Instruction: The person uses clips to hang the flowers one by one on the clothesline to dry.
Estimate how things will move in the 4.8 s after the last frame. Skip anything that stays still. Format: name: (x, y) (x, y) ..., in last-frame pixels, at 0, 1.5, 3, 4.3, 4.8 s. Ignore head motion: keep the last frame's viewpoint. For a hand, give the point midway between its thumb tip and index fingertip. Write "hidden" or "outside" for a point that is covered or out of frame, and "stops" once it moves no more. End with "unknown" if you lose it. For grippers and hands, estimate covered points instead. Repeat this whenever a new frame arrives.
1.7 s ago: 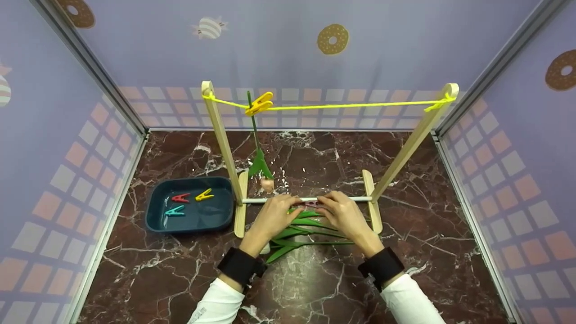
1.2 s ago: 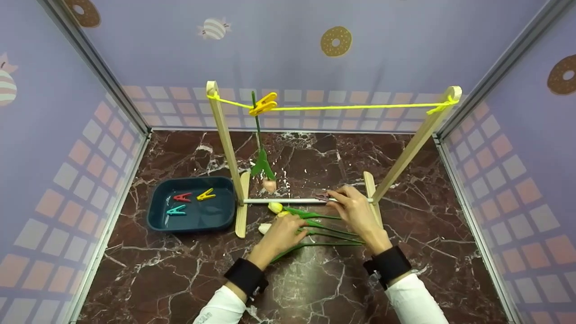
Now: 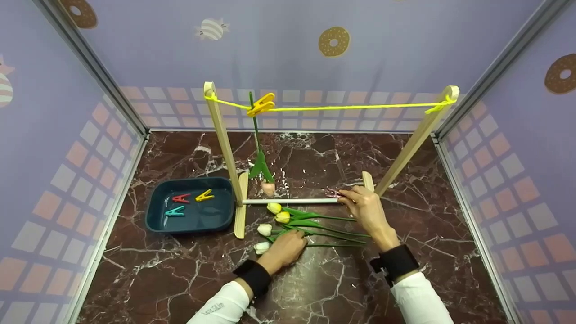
purple clothespin: (334, 193) (346, 189) (335, 192) (326, 163) (331, 129)
pale blue tulip: (304, 246) (287, 216) (284, 156) (281, 151) (281, 151)
left hand: (299, 241) (285, 214) (282, 160) stops
right hand: (335, 192) (348, 187) (337, 189) (331, 160) (336, 126)

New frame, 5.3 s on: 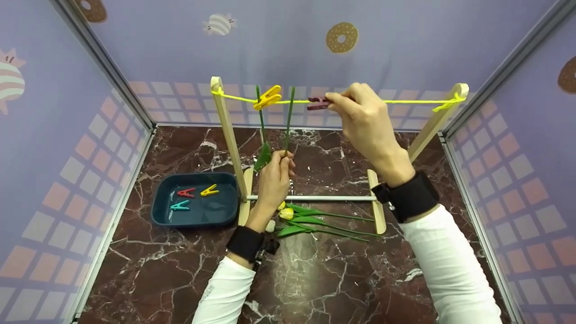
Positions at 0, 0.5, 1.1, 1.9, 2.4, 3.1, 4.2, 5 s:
purple clothespin: (318, 103) (305, 97) (296, 103) (298, 105) stops
left hand: (288, 153) (288, 153) (287, 154) (288, 153) (288, 152) (293, 152) (283, 179) (237, 192)
right hand: (324, 98) (309, 90) (299, 97) (299, 96) (315, 108) (333, 161) (336, 197) (332, 207)

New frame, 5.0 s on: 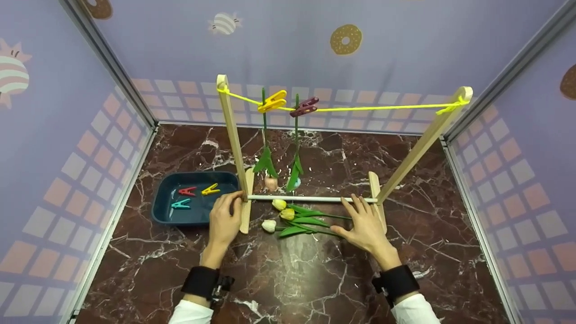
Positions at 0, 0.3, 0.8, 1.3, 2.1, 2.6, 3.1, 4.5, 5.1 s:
turquoise clothespin: (181, 204) (181, 204) (181, 204) (181, 204) (194, 194) (205, 181) (218, 184) (293, 204) (305, 210)
left hand: (238, 191) (220, 191) (191, 196) (179, 198) (185, 196) (199, 182) (212, 185) (290, 205) (301, 208)
right hand: (334, 208) (335, 212) (334, 215) (333, 217) (332, 215) (330, 212) (327, 207) (305, 207) (304, 208)

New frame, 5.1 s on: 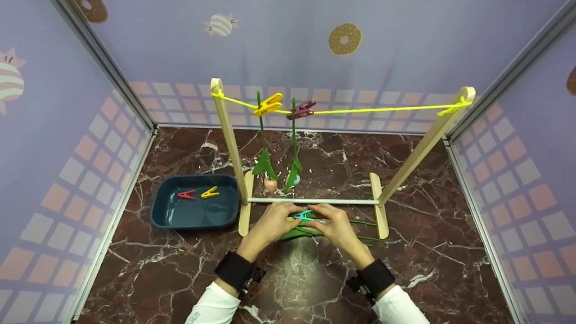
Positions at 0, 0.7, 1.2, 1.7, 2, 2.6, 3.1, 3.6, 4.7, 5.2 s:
turquoise clothespin: (303, 216) (307, 218) (312, 214) (328, 204) (331, 203) (335, 203) (335, 204) (337, 204) (344, 201) (349, 201)
white tulip: (311, 234) (311, 234) (311, 234) (311, 234) (311, 234) (311, 234) (315, 235) (312, 234) (300, 230) (297, 222)
left hand: (301, 211) (306, 213) (306, 208) (304, 214) (311, 225) (310, 230) (311, 231) (311, 229) (297, 228) (294, 221)
right hand: (304, 211) (310, 212) (314, 211) (328, 202) (333, 201) (338, 201) (338, 202) (339, 203) (347, 199) (351, 200)

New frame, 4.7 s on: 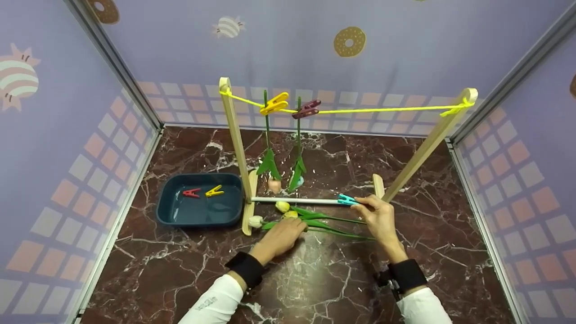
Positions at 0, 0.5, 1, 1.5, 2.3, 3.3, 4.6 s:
turquoise clothespin: (347, 201) (352, 201) (349, 202) (346, 203) (346, 203) (342, 191) (347, 114)
white tulip: (303, 229) (300, 220) (306, 207) (314, 187) (319, 162) (316, 158) (317, 156)
left hand: (300, 227) (298, 220) (305, 207) (311, 187) (318, 166) (316, 163) (316, 161)
right hand: (350, 199) (354, 200) (352, 201) (349, 201) (349, 200) (346, 187) (355, 107)

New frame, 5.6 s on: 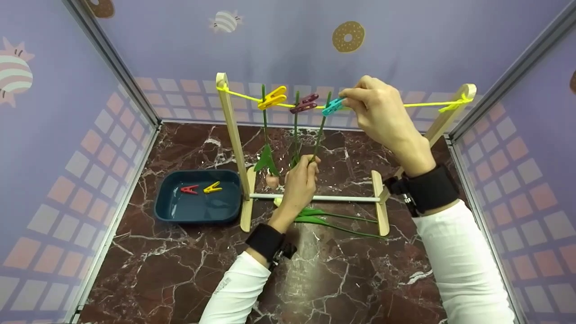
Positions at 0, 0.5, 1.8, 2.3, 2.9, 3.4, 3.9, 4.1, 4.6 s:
left hand: (314, 158) (313, 158) (304, 165) (285, 173) (245, 177) (227, 178) (216, 183) stops
right hand: (339, 95) (338, 96) (352, 120) (345, 154) (336, 176) (333, 189) (331, 198) (331, 201) (332, 206)

